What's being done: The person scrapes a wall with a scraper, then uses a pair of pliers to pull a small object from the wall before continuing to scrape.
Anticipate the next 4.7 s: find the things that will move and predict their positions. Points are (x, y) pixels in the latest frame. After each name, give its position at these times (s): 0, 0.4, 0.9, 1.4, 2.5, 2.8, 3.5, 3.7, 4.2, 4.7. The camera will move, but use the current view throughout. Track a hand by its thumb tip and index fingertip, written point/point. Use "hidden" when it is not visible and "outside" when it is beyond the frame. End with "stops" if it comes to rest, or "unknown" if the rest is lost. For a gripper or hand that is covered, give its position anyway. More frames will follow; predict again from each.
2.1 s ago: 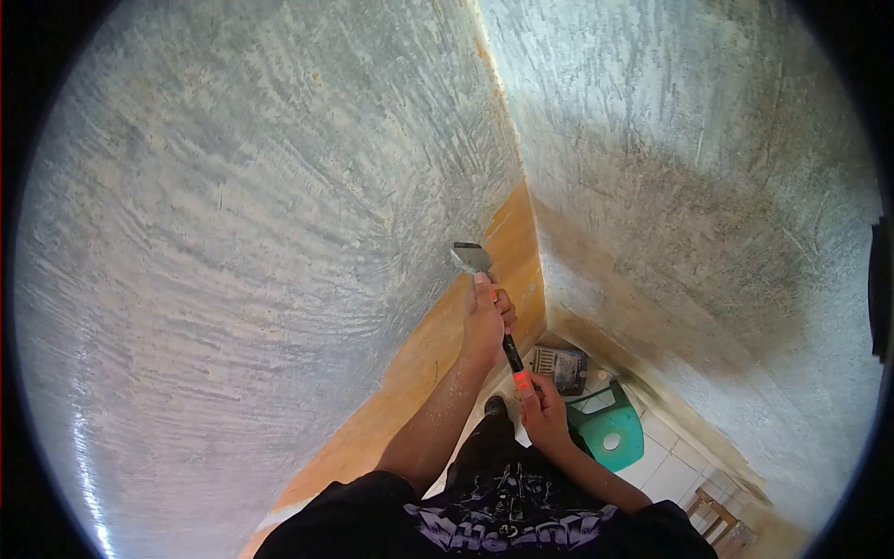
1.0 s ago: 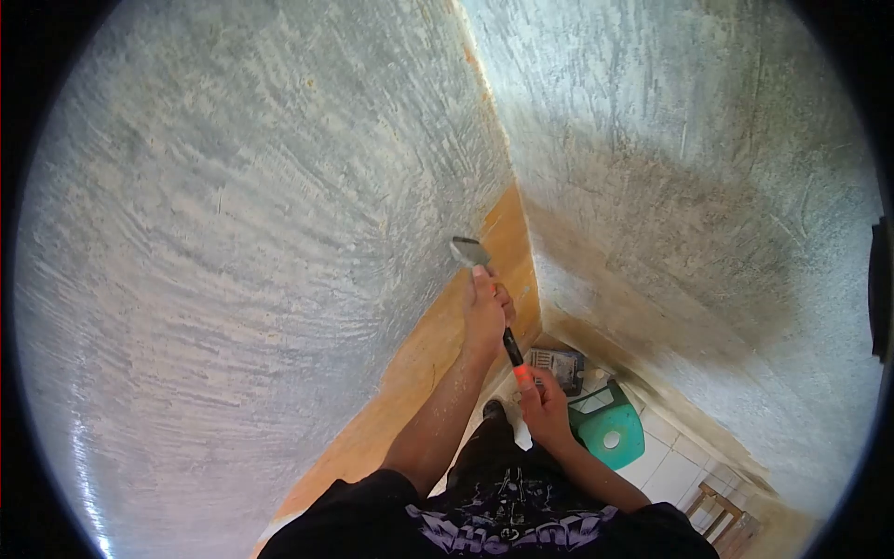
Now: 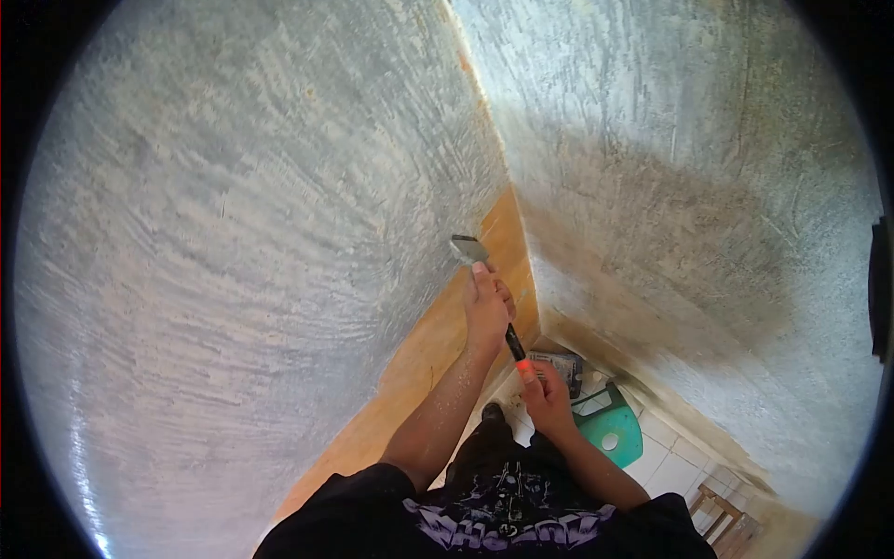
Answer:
left hand: (475, 265)/(496, 273) (474, 267)/(496, 272) (475, 269)/(496, 274) (476, 263)/(496, 266) (481, 265)/(499, 271) (483, 266)/(501, 272) (496, 255)/(513, 261) (509, 261)/(520, 268) (515, 259)/(517, 266) (519, 253)/(523, 264)
right hand: (525, 378)/(522, 370) (528, 374)/(526, 364) (527, 370)/(525, 359) (528, 360)/(525, 349) (526, 369)/(520, 357) (525, 370)/(518, 360) (535, 361)/(516, 361) (540, 367)/(517, 374) (538, 365)/(512, 365) (536, 360)/(509, 360)

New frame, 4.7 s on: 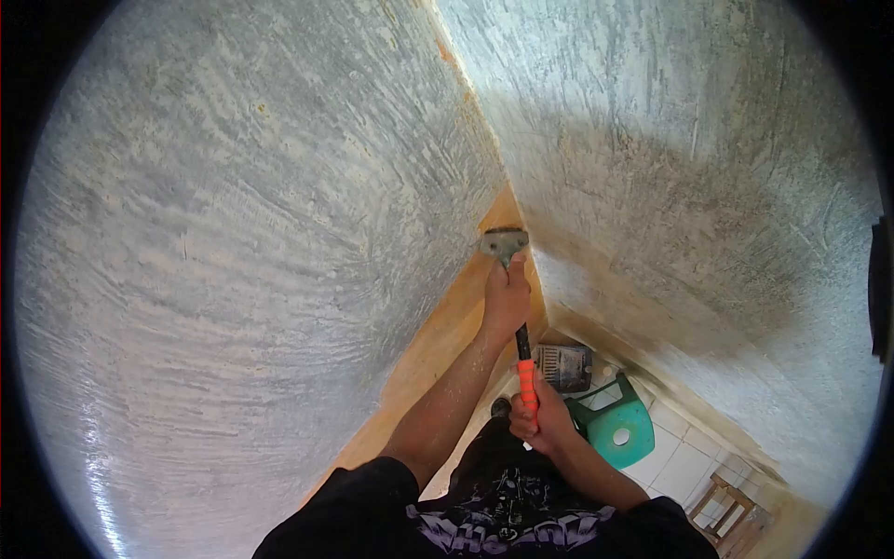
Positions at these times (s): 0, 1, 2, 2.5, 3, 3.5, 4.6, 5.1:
left hand: (520, 256)/(525, 267) (522, 253)/(530, 264) (515, 256)/(527, 269) (516, 254)/(524, 265) (515, 249)/(525, 262) (489, 258)/(522, 262) (476, 265)/(508, 268) (478, 256)/(513, 257)
right hand: (542, 371)/(514, 371) (543, 369)/(516, 370) (540, 374)/(511, 375) (540, 372)/(513, 373) (539, 370)/(513, 371) (537, 384)/(542, 364) (534, 374)/(540, 351) (540, 369)/(546, 346)

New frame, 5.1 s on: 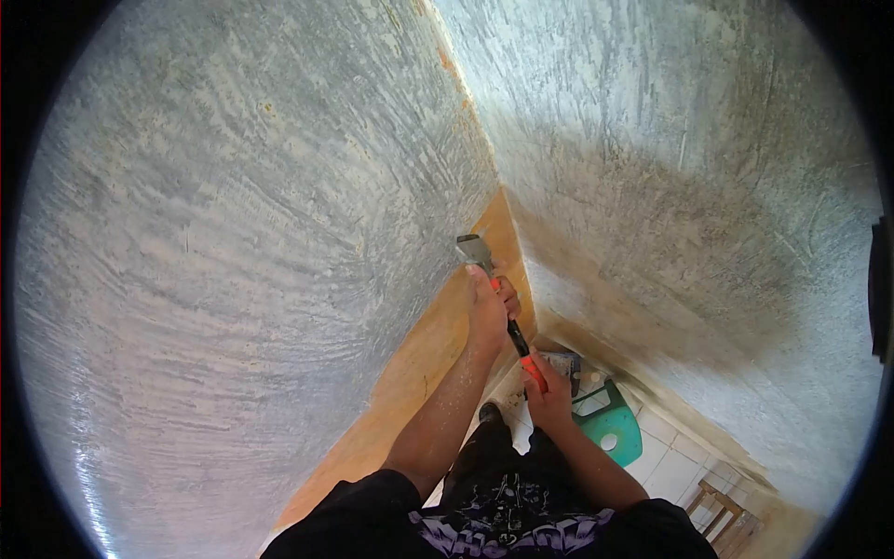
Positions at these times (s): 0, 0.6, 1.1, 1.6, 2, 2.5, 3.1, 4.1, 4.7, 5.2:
scraper with orange and black handle: (511, 326) (506, 334) (442, 442) (394, 501) (430, 441) (438, 412) (434, 414) (416, 433) (379, 459) (381, 464)
left hand: (470, 259)/(504, 262) (465, 284)/(498, 285) (395, 434)/(414, 423) (338, 501)/(356, 494) (367, 439)/(390, 435) (369, 414)/(396, 408) (369, 421)/(390, 408) (354, 439)/(370, 426) (327, 468)/(339, 452) (323, 468)/(340, 453)
right hand: (528, 372)/(534, 350) (528, 386)/(536, 361) (497, 461)/(493, 450) (451, 504)/(453, 502) (483, 441)/(484, 442) (491, 409)/(491, 408) (484, 411)/(487, 401) (464, 431)/(469, 419) (420, 457)/(426, 445) (426, 465)/(430, 454)

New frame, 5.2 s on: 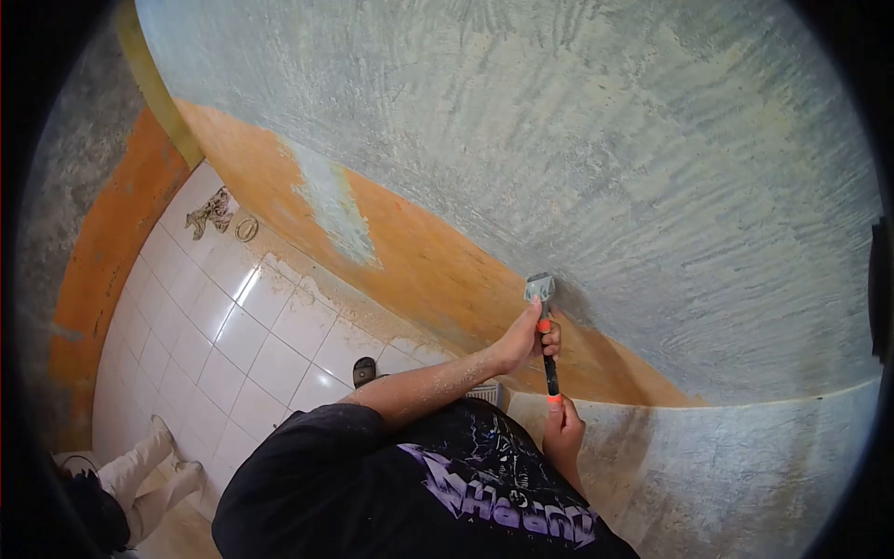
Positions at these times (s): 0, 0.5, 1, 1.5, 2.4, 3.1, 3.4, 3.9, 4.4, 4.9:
scraper with orange and black handle: (549, 359) (525, 341) (503, 327) (473, 300) (469, 324) (494, 333) (488, 329) (480, 322) (468, 312) (455, 305)
left hand: (533, 292)/(557, 316) (502, 275)/(531, 294) (478, 260)/(509, 278) (440, 233)/(474, 248) (470, 251)/(481, 280) (490, 263)/(503, 291) (479, 257)/(495, 285) (466, 249)/(487, 275) (451, 237)/(474, 263) (438, 228)/(463, 255)
right hand: (554, 402)/(554, 397) (535, 386)/(538, 382) (513, 374)/(515, 372) (489, 349)/(494, 348) (477, 379)/(458, 367) (500, 381)/(493, 370) (492, 378)/(485, 373) (487, 372)/(482, 366) (476, 364)/(471, 361) (462, 360)/(462, 353)

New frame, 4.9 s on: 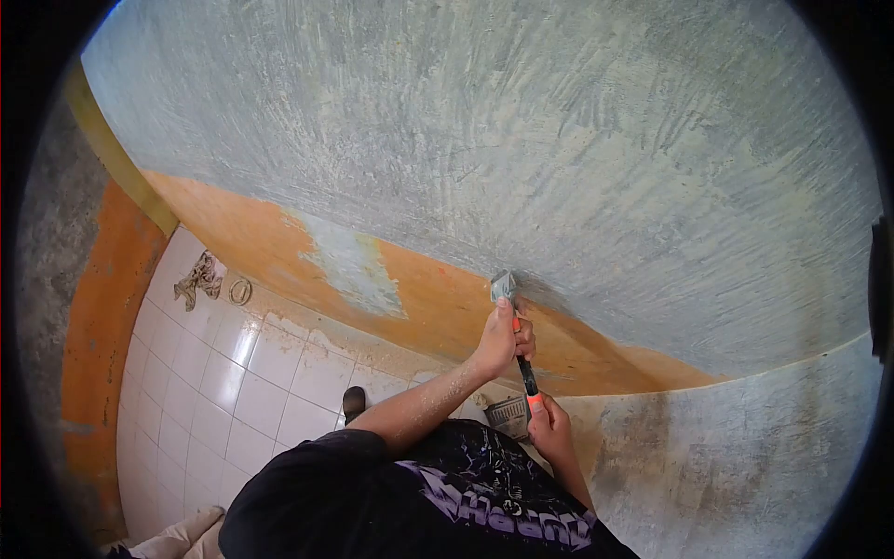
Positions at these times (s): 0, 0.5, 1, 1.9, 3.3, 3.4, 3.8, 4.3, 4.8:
scraper with orange and black handle: (522, 359) (499, 350) (455, 330) (327, 275) (285, 267) (283, 264) (261, 252) (256, 253) (241, 238)
left hand: (500, 295)/(523, 313) (467, 282)/(496, 298) (415, 262)/(448, 278) (290, 216)/(319, 229) (264, 209)/(284, 225) (260, 206)/(280, 222) (239, 202)/(260, 214) (235, 200)/(254, 214) (220, 194)/(241, 204)
right hand: (535, 404)/(529, 396) (515, 394)/(511, 386) (476, 374)/(476, 368) (347, 318)/(354, 319) (303, 313)/(300, 304) (302, 311)/(299, 302) (277, 291)/(281, 286) (268, 293)/(274, 289) (252, 274)/(260, 270)

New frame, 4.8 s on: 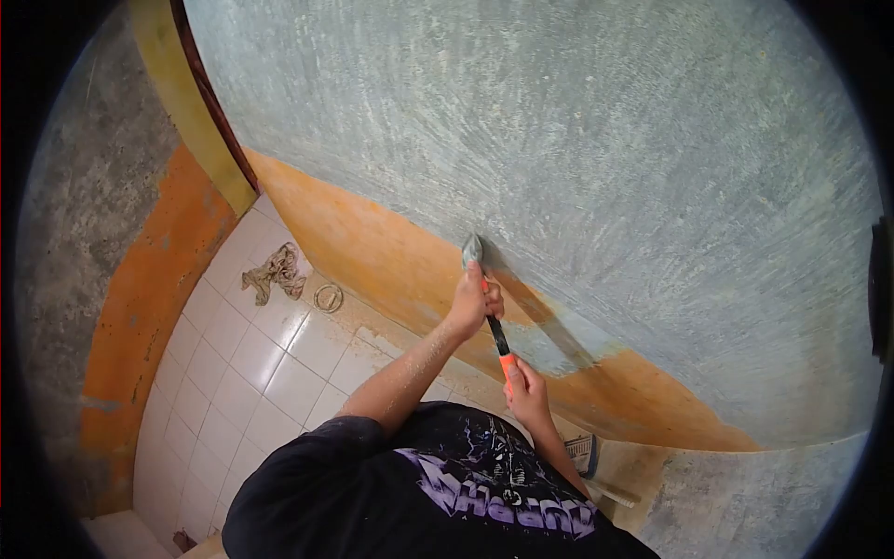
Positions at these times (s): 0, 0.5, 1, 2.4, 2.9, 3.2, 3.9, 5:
scraper with orange and black handle: (493, 321) (484, 323) (502, 342) (502, 342) (497, 337) (481, 322) (428, 282) (496, 332)
left hand: (470, 260)/(490, 277) (468, 257)/(483, 281) (494, 276)/(501, 303) (490, 276)/(500, 304) (483, 273)/(495, 300) (461, 258)/(477, 285) (400, 221)/(421, 244) (481, 270)/(492, 297)
right hand: (511, 367)/(504, 356) (496, 368)/(488, 358) (511, 388)/(506, 376) (509, 388)/(508, 377) (504, 384)/(502, 375) (495, 369)/(495, 361) (446, 327)/(451, 321) (511, 378)/(502, 373)

